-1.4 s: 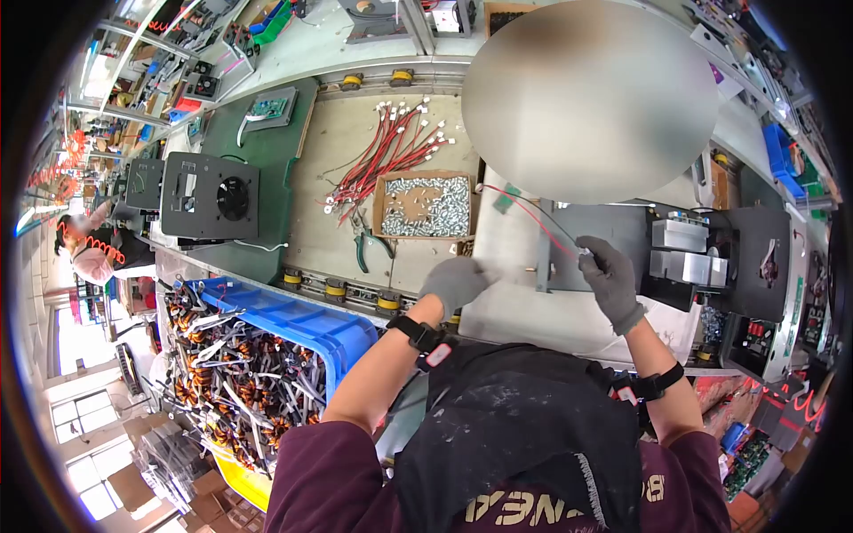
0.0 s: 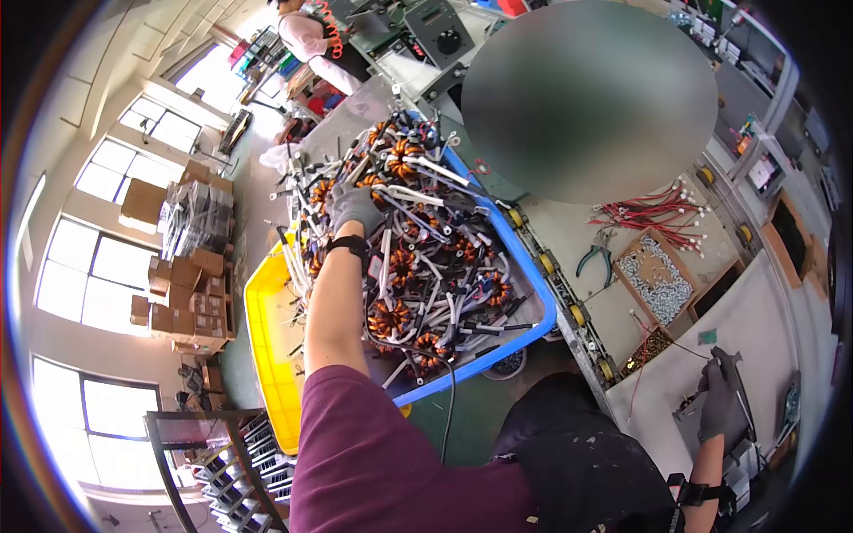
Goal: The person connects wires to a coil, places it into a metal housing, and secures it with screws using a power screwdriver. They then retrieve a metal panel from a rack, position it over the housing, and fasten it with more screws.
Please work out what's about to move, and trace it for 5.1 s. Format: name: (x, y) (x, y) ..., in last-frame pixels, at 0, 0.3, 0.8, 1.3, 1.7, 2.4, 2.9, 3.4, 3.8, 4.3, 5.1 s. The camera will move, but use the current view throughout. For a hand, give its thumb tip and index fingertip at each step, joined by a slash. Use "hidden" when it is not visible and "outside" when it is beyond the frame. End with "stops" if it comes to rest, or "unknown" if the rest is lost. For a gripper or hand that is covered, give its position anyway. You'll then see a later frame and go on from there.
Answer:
copper toroidal coil with leads: (324, 195) (381, 114) (700, 327) (690, 310) (699, 314) (746, 340) (753, 328) (737, 308) (731, 326) (728, 369) (703, 356)
red and black wire pair with connector: (662, 336) (684, 344) (780, 361) (760, 365) (757, 369) (743, 375) (743, 375) (720, 373) (756, 361) (775, 379) (739, 374)
left hand: (382, 213)/(369, 194) (398, 140)/(386, 110) (696, 353)/(684, 337) (686, 331)/(681, 318) (703, 323)/(684, 323) (749, 345)/(735, 349) (755, 333)/(746, 334) (737, 315)/(729, 320) (728, 339)/(721, 338) (706, 378)/(704, 372) (724, 372)/(710, 372)
right hand: (714, 365)/(714, 350) (734, 363)/(737, 347) (774, 410)/(785, 403) (757, 401)/(769, 386) (750, 418)/(758, 405) (714, 414)/(720, 409) (778, 394)/(784, 392) (779, 361)/(780, 354) (787, 376)/(791, 369) (775, 422)/(781, 415) (712, 418)/(718, 409)

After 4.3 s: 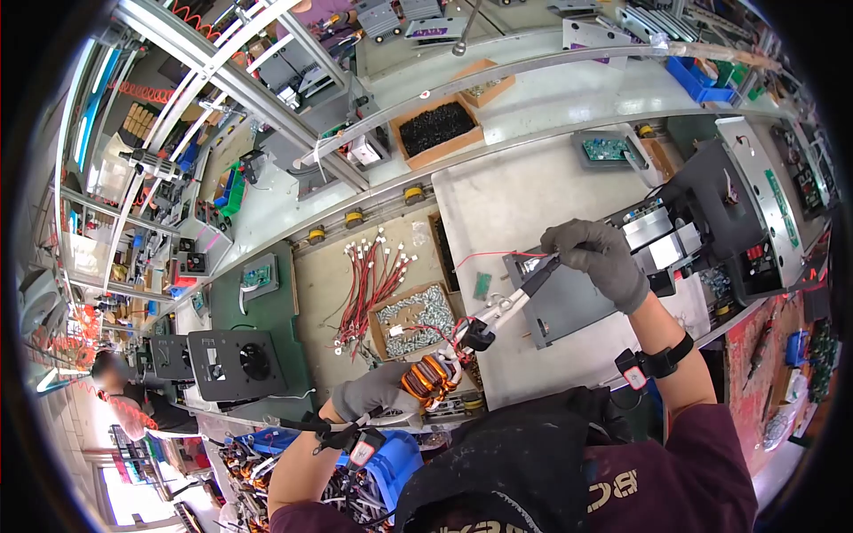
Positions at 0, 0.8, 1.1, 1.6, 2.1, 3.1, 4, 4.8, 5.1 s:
copper toroidal coil with leads: (431, 377) (466, 338) (492, 362) (516, 333) (509, 341) (504, 362) (622, 304) (638, 315) (641, 320)
red and black wire pair with connector: (513, 253) (528, 254) (530, 281) (541, 310) (530, 321) (541, 319) (518, 319) stops
left hand: (422, 412)/(446, 380) (458, 353)/(473, 345) (483, 360)/(498, 353) (499, 317)/(507, 334) (492, 335)/(499, 334) (476, 360)/(486, 350) (632, 264)/(600, 306) (631, 317)/(644, 305) (629, 314)/(632, 308)
right hand: (564, 261)/(558, 250) (560, 303)/(554, 293) (586, 349)/(584, 337) (599, 374)/(592, 362) (589, 370)/(585, 373) (582, 362)/(578, 363) (618, 331)/(602, 306) (626, 338)/(635, 331) (644, 369)/(636, 370)

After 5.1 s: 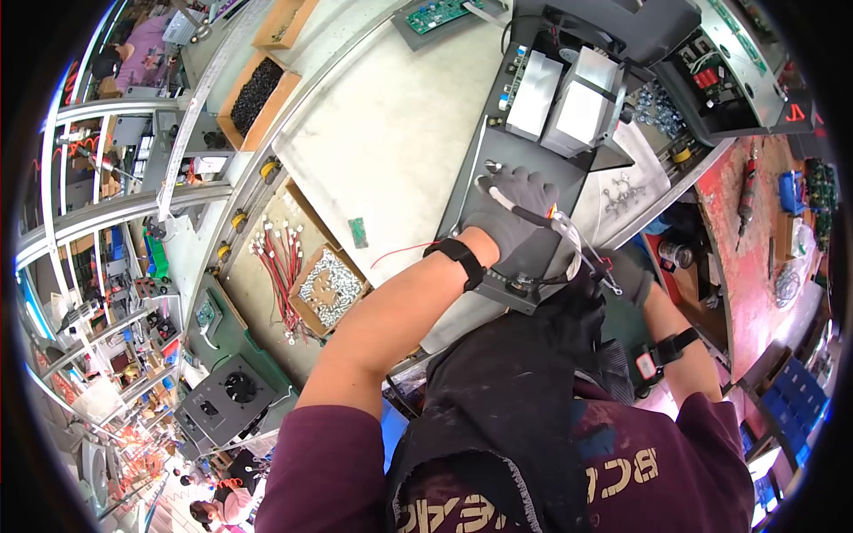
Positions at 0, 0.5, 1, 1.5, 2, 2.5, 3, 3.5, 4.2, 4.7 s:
copper toroidal coil with leads: (544, 217) (543, 216) (525, 231) (430, 235) (424, 228) stops
dark metal housing with circuit board: (549, 147) (551, 143) (540, 126) (467, 160) (441, 164) stops
red and black wire pair with connector: (411, 248) (411, 248) (399, 262) (404, 280) (409, 299) stops
red and black power screwdriver: (748, 187) (748, 187) (748, 187) (748, 187) (748, 187) (757, 178) (739, 193) (503, 322) (433, 309) (406, 325)
left hand: (535, 205)/(537, 195) (544, 216)/(537, 200) (527, 212)/(522, 201) (438, 221)/(422, 200) (352, 277)/(343, 279) (318, 307)/(318, 301) (291, 329)/(293, 318) (331, 294)/(378, 292) (339, 249)/(373, 252) (310, 277)/(348, 266)
right hand: (584, 264)/(575, 266) (627, 265)/(618, 254) (609, 38)/(591, 21) (394, 22)/(401, 7) (613, 146)/(606, 132) (750, 217)/(748, 201) (735, 196)/(734, 175) (534, 353)/(532, 270) (458, 341)/(483, 288) (435, 353)/(465, 314)

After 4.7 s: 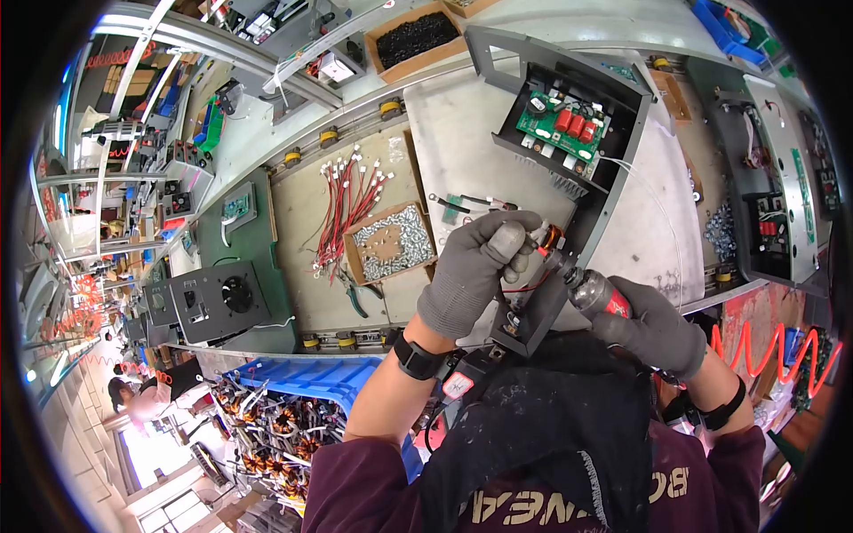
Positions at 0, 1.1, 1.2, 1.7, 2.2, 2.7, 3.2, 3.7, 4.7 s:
copper toroidal coil with leads: (549, 240) (540, 227) (539, 225) (535, 231) (541, 235) (546, 233) (549, 234) (542, 232) (542, 232)
red and black power screwdriver: (597, 296) (625, 293) (624, 295) (623, 294) (624, 294) (622, 288) (624, 287) (626, 309) (654, 342)
left hand: (513, 221)/(529, 231) (516, 231)/(518, 204) (526, 224)/(527, 197) (526, 235)/(529, 218) (524, 241)/(533, 214) (531, 238)/(535, 213) (535, 233)/(533, 212) (428, 246)/(438, 242) (565, 297)/(607, 272)
right hand: (596, 327)/(596, 312) (619, 339)/(628, 304) (616, 341)/(629, 300) (609, 330)/(630, 294) (612, 329)/(631, 291) (614, 312)/(632, 281) (616, 311)/(637, 275) (626, 335)/(641, 298) (621, 370)/(648, 335)

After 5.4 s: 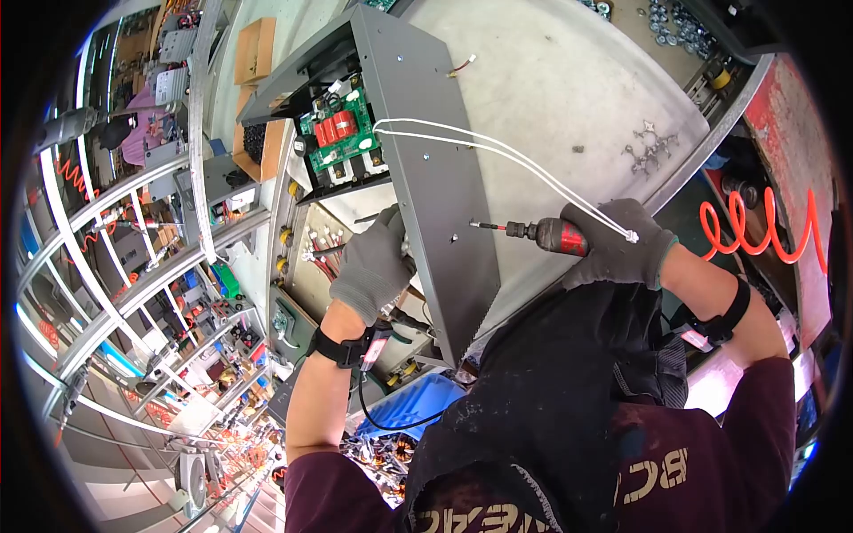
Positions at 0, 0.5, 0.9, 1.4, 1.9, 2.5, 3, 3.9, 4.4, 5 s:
red and black power screwdriver: (560, 236) (549, 223) (540, 228) (617, 205) (814, 167) hidden hidden hidden hidden hidden
silver pneumatic wrench with long socket: hidden hidden hidden hidden hidden hidden (67, 172) (377, 134) (382, 129) (364, 151)
left hand: (403, 258)/(408, 211) (408, 255)/(418, 218) (412, 250)/(415, 219) (407, 268)/(402, 233) (413, 325)/(427, 315) (440, 315)/(446, 302) (444, 305)/(449, 291) (392, 319)/(420, 313) (389, 317)/(416, 311) (383, 326)/(412, 319)
right hand: (573, 277)/(578, 226) (572, 253)/(578, 215) (567, 241)/(565, 210) (634, 235)/(630, 185) (804, 163)/(812, 157) unknown

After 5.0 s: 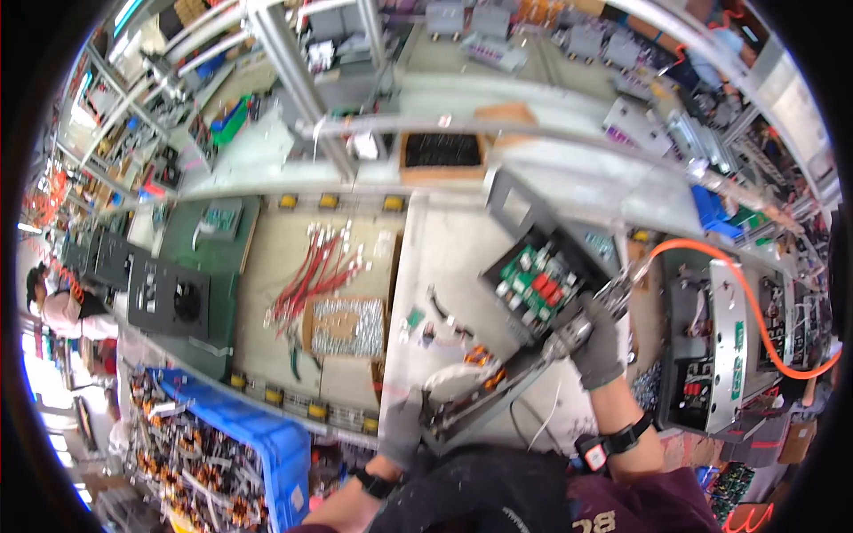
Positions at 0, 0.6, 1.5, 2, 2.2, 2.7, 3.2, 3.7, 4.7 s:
copper toroidal coil with leads: (485, 366) (485, 366) (480, 377) (446, 342) (486, 342) (554, 327) stops
dark metal housing with circuit board: (526, 340) (526, 340) (527, 353) (518, 340) (540, 348) (579, 330) (579, 330) (603, 328) (585, 322)
red and black wire pair with connector: (398, 390) (398, 390) (398, 397) (351, 304) (384, 321) (507, 354) stops
silver pneumatic wrench with long socket: (570, 336) outside (593, 29) stops
white padded work pallet: (504, 333) (504, 333) (504, 333) (504, 333) (504, 333) (504, 333) (504, 332) (517, 330) (522, 350)
left hand: (418, 392)/(436, 406) (418, 395)/(436, 405) (415, 416)/(422, 417) (355, 347)/(344, 335) (396, 337)/(389, 332) (414, 370)/(414, 353) (399, 369)/(389, 364) (383, 381)/(385, 373) (400, 390)/(400, 382)
right hand: (589, 299)/(575, 306) outside (533, 193)/(534, 181) (629, 407)/(636, 394) (587, 444)/(592, 437) (623, 426)/(622, 429) (568, 337)/(555, 325) (596, 306)/(585, 307) (647, 468)/(640, 468)

